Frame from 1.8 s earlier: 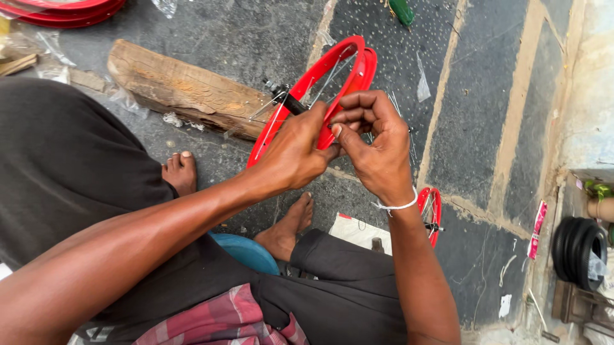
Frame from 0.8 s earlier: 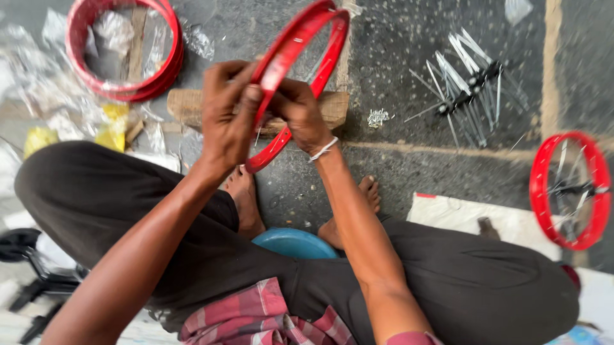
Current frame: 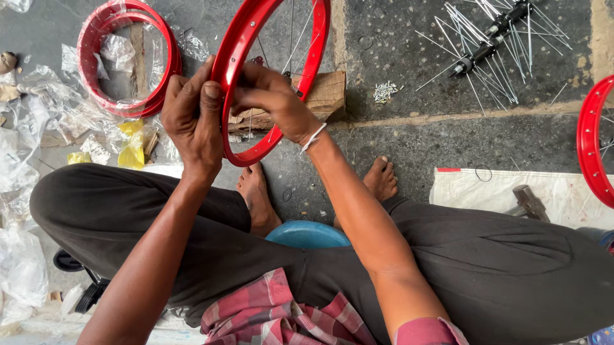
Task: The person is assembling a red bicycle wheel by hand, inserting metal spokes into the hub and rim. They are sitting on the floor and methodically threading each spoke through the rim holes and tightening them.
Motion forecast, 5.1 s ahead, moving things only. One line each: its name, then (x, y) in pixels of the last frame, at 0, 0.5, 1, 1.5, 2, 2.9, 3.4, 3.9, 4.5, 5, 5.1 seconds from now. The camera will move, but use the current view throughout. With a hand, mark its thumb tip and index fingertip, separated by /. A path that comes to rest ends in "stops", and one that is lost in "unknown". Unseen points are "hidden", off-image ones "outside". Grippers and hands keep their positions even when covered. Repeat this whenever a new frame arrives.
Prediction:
red bicycle wheel with black hub, partly spoked: (273, 69) (276, 75) (275, 74) (274, 75) (272, 74) (279, 87) (275, 90) (271, 90) (266, 88) stops
left hand: (216, 87)/(207, 60) (215, 90)/(205, 68) (213, 93)/(207, 73) (208, 84)/(203, 65) (209, 85)/(205, 66) (215, 97)/(214, 76) (218, 97)/(215, 76) (213, 95)/(215, 75) (199, 101)/(202, 78) (190, 100)/(182, 75) (192, 105)/(182, 80)
right hand: (234, 97)/(217, 81) (238, 105)/(219, 89) (234, 103)/(217, 88) (229, 98)/(219, 97) (229, 102)/(212, 83) (234, 98)/(219, 96) (237, 97)/(232, 108) (231, 104)/(217, 91) (222, 105)/(214, 61) (217, 104)/(205, 70) (212, 100)/(198, 90)

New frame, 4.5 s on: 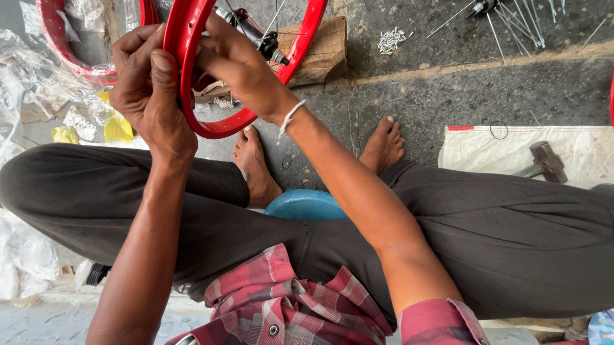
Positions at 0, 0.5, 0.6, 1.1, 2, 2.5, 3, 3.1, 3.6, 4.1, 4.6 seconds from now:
red bicycle wheel with black hub, partly spoked: (246, 43) (239, 45) (240, 43) (232, 59) (279, 118) (277, 114) (274, 114) (275, 116) (279, 116) stops
left hand: (164, 61)/(165, 32) (152, 61)/(139, 28) (155, 67)/(139, 36) (142, 55)/(151, 47) (175, 174)/(175, 159) (180, 182)/(175, 157) (176, 183)/(177, 156) (177, 182)/(174, 159) (172, 185)/(177, 163) (179, 176)/(173, 158) (189, 179)/(185, 157)
right hand: (194, 66)/(178, 9) (188, 65)/(168, 22) (182, 60)/(163, 49) (187, 59)/(181, 71) (212, 163)/(216, 167) (210, 162)/(208, 160) (208, 161)/(207, 163) (206, 160)/(205, 162) (204, 162)/(204, 163) (209, 163)/(208, 164) (208, 158)/(208, 161)

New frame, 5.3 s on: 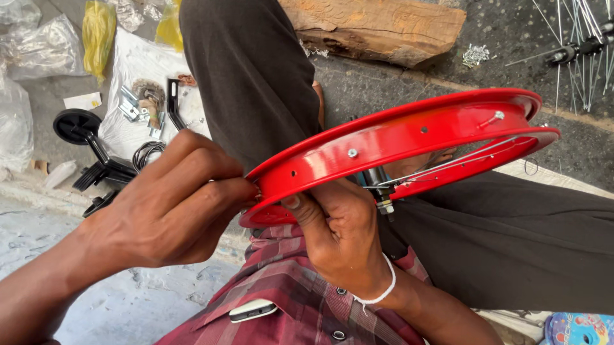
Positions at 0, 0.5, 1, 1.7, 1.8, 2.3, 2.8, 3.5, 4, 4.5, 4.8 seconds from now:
left hand: (237, 196)/(248, 185) (242, 197)/(250, 182) (238, 196)/(256, 183) (239, 190)/(256, 177) (234, 193)/(263, 178) (231, 193)/(259, 180) (245, 189)/(262, 173) (235, 191)/(256, 176) (233, 197)/(256, 186) (233, 193)/(251, 180) (257, 189)/(266, 162)

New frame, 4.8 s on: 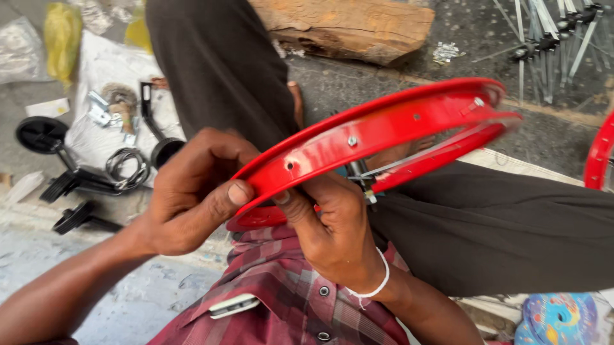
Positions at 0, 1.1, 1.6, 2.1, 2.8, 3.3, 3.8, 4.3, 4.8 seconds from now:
red bicycle wheel with black hub, partly spoked: (369, 153) outside outside (361, 1) outside outside outside (360, 6) (369, 10)
left hand: (244, 184)/(251, 159) outside outside outside outside outside outside outside/(322, 18) (327, 12)/(344, 33)

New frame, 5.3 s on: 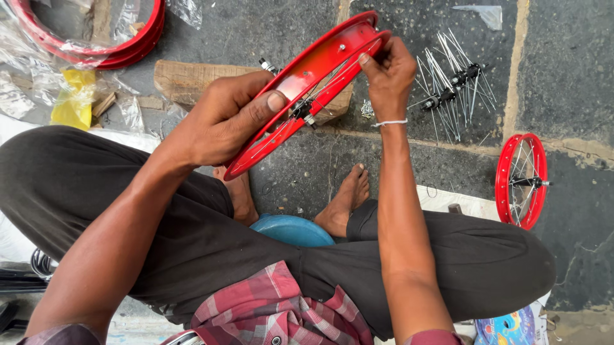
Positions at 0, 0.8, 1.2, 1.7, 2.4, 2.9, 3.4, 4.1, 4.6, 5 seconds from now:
red bicycle wheel with black hub, partly spoked: (305, 96) (294, 91) (293, 89) (290, 91) (281, 87) (323, 81) (326, 60) (326, 59) (331, 59) (338, 61)
left hand: (278, 97)/(287, 107) (260, 73)/(261, 50) (234, 75)/(232, 50) (224, 79)/(227, 56) (234, 57)/(233, 62) (330, 85)/(317, 42) (331, 98)/(313, 54) (327, 96)/(313, 42) (347, 91)/(331, 34) (351, 94)/(337, 36)
right hand: (361, 55)/(367, 50) (270, 78)/(253, 75) (257, 94)/(242, 62) (248, 84)/(228, 67) (270, 74)/(263, 62) (329, 106)/(326, 101) (318, 98)/(318, 91) (327, 96)/(325, 88) (317, 96)/(322, 90) (311, 92)/(312, 86)

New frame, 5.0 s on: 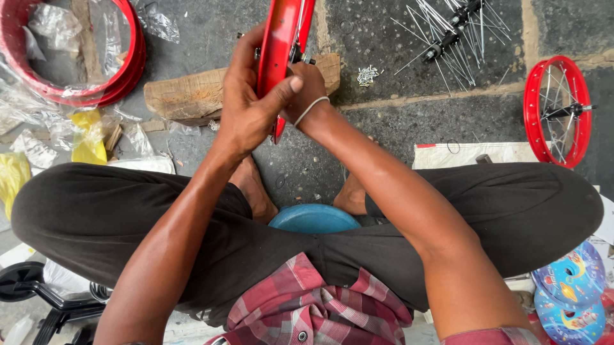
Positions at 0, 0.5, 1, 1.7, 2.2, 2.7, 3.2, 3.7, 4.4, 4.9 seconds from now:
red bicycle wheel with black hub, partly spoked: (284, 53) (273, 53) (268, 37) (267, 46) (270, 52) (254, 39) (247, 52) (251, 44) stops
left hand: (297, 82)/(269, 27) (296, 77)/(264, 27) (286, 55)/outside (292, 36)/outside (284, 72)/(248, 11) (263, 55)/(243, 47) (269, 53)/(239, 21) (284, 70)/(268, 19) (282, 73)/outside (282, 68)/(253, 15)
right hand: (271, 91)/(271, 84) (267, 76)/(269, 88) (258, 85)/(256, 70) (279, 42)/(276, 43) (272, 54)/(279, 48) (261, 45)/(260, 41) (266, 60)/(264, 57) (264, 55)/(260, 55) (275, 39)/(271, 68) (273, 61)/(264, 65)

